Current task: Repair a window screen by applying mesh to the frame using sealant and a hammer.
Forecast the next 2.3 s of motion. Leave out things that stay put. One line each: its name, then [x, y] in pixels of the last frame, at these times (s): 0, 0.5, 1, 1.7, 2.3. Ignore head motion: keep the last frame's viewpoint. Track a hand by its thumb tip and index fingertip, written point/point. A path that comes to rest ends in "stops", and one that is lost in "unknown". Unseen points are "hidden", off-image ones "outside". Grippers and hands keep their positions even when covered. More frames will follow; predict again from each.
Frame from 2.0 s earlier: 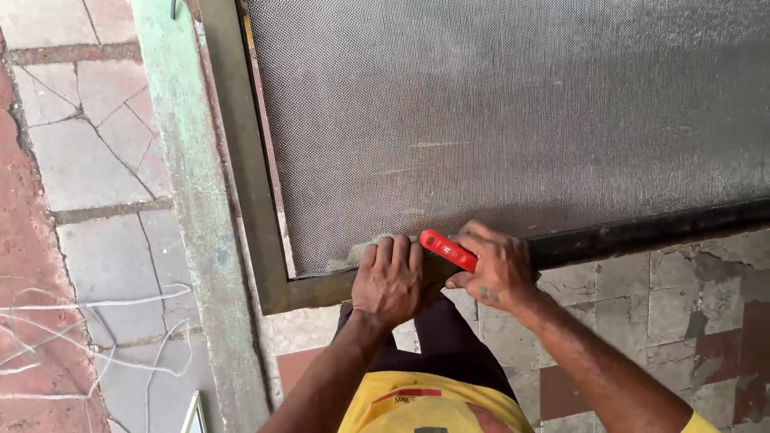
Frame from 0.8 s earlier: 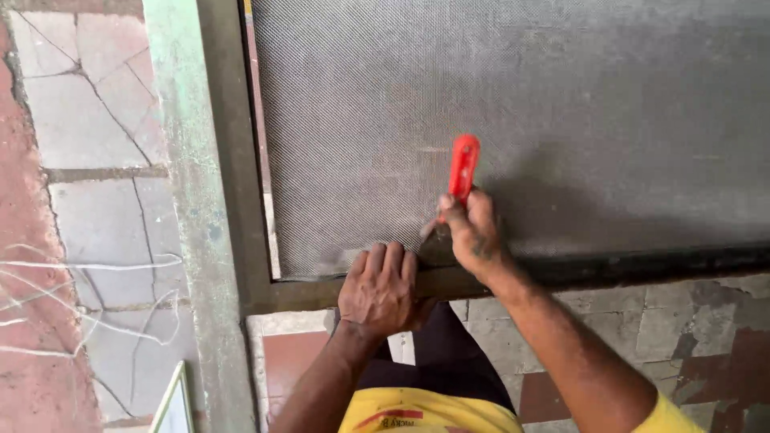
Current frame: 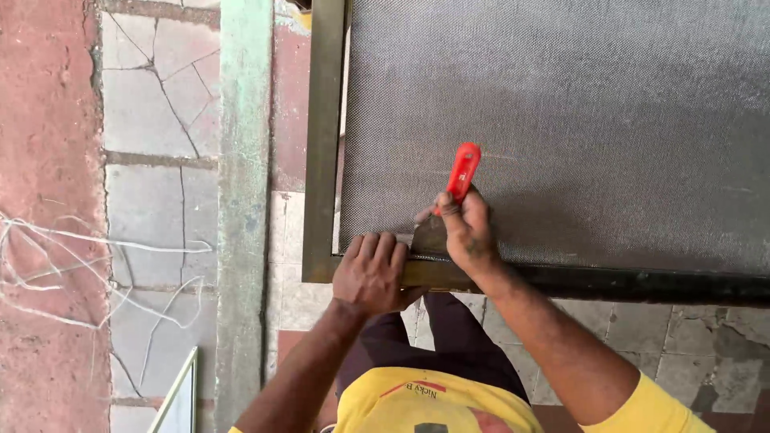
red-handled putty knife: [450, 202] [449, 201] [444, 202] [433, 216] [418, 203]
left hand: [427, 286]/[397, 253] [412, 286]/[382, 250] [416, 292]/[384, 256] [422, 298]/[389, 265] [402, 290]/[340, 228]
right hand: [443, 195]/[440, 204] [443, 187]/[437, 199] [435, 201]/[436, 213] [425, 215]/[428, 224] [406, 194]/[410, 205]

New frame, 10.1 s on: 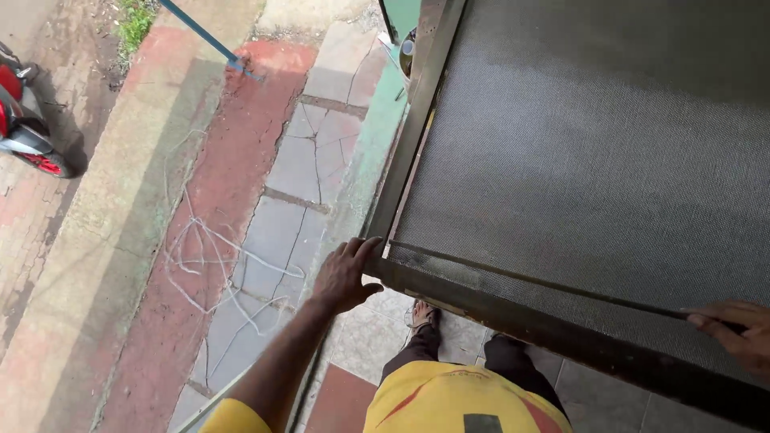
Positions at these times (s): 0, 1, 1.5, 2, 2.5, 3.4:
long thin dark retaining strip: [626, 304] [629, 310] [577, 253] [587, 257] [596, 260] [626, 276]
left hand: [380, 286]/[376, 234] [415, 274]/[418, 239] [415, 260]/[417, 229] [411, 249]/[410, 219] [433, 255]/[430, 222] [470, 259]/[475, 240]
right hand: [693, 319]/[682, 318] [571, 299]/[575, 295] [433, 226]/[440, 227] [468, 239]/[472, 240] [476, 234]/[479, 236] [496, 240]/[502, 247]

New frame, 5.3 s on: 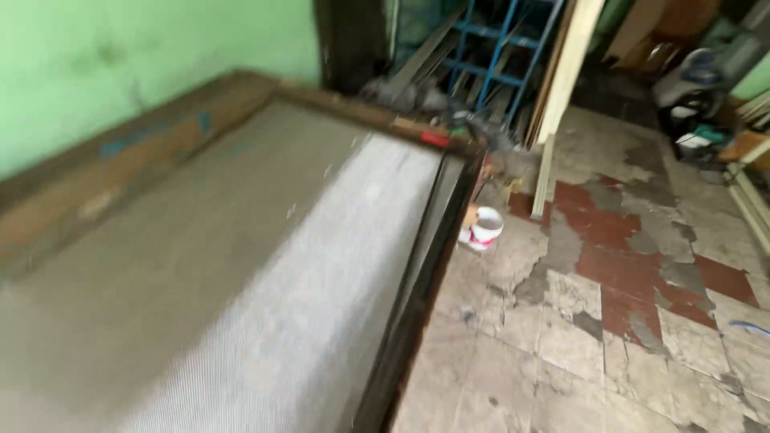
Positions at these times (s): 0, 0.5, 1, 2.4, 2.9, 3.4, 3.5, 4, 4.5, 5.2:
long thin dark retaining strip: [403, 295] hidden hidden hidden [343, 222] [337, 274] [341, 274] [339, 288] [334, 294] [331, 299]
red-handled hacksaw: hidden hidden hidden [493, 161] [482, 168] [465, 181] [452, 192] [437, 208] [434, 211] [425, 204]

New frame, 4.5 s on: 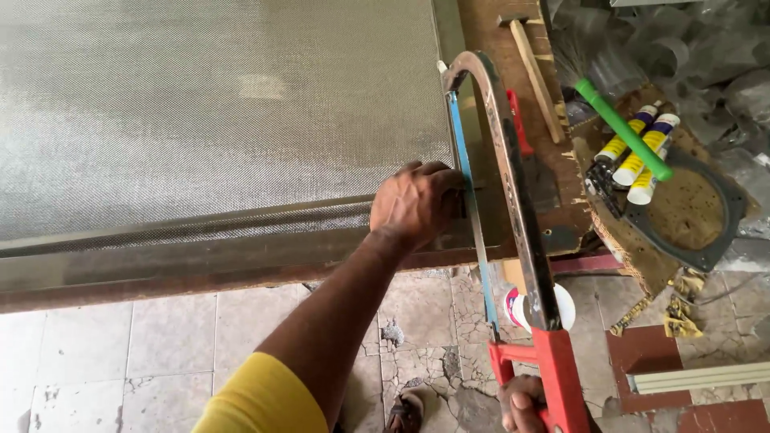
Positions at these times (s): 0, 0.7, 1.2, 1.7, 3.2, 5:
red-handled hacksaw: [505, 247] [502, 227] [501, 234] [500, 241] [490, 193] [528, 217]
left hand: [456, 198]/[460, 183] [459, 200]/[457, 188] [435, 197]/[438, 187] [440, 199]/[449, 182] [440, 198]/[447, 184] [432, 202]/[441, 198]
right hand: [508, 381]/[511, 367] [509, 361]/[509, 357] unknown

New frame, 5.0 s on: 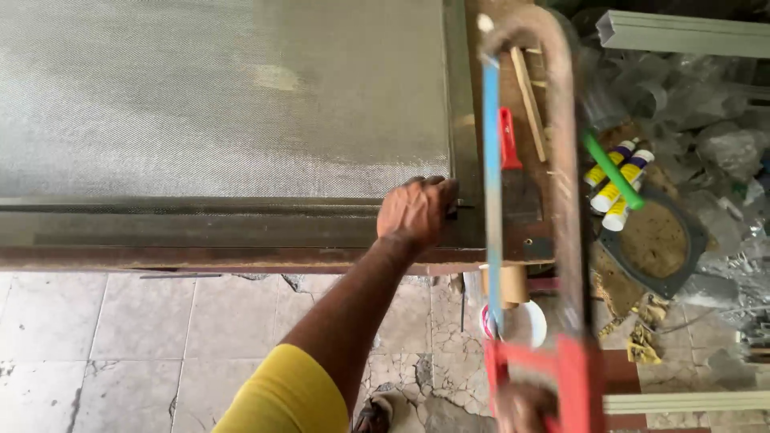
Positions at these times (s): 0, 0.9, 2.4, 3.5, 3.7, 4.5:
long thin dark retaining strip: [144, 203] [140, 206] [144, 213] [162, 208] [157, 209] [252, 187]
red-handled hacksaw: [533, 229] [485, 182] hidden [490, 219] hidden hidden
left hand: [440, 203]/[449, 200] [435, 203]/[447, 197] [440, 209]/[448, 204] [432, 211]/[447, 189] [456, 214]/[459, 196] [441, 203]/[433, 196]
right hand: [517, 382]/[522, 355] [484, 303]/[486, 309] unknown

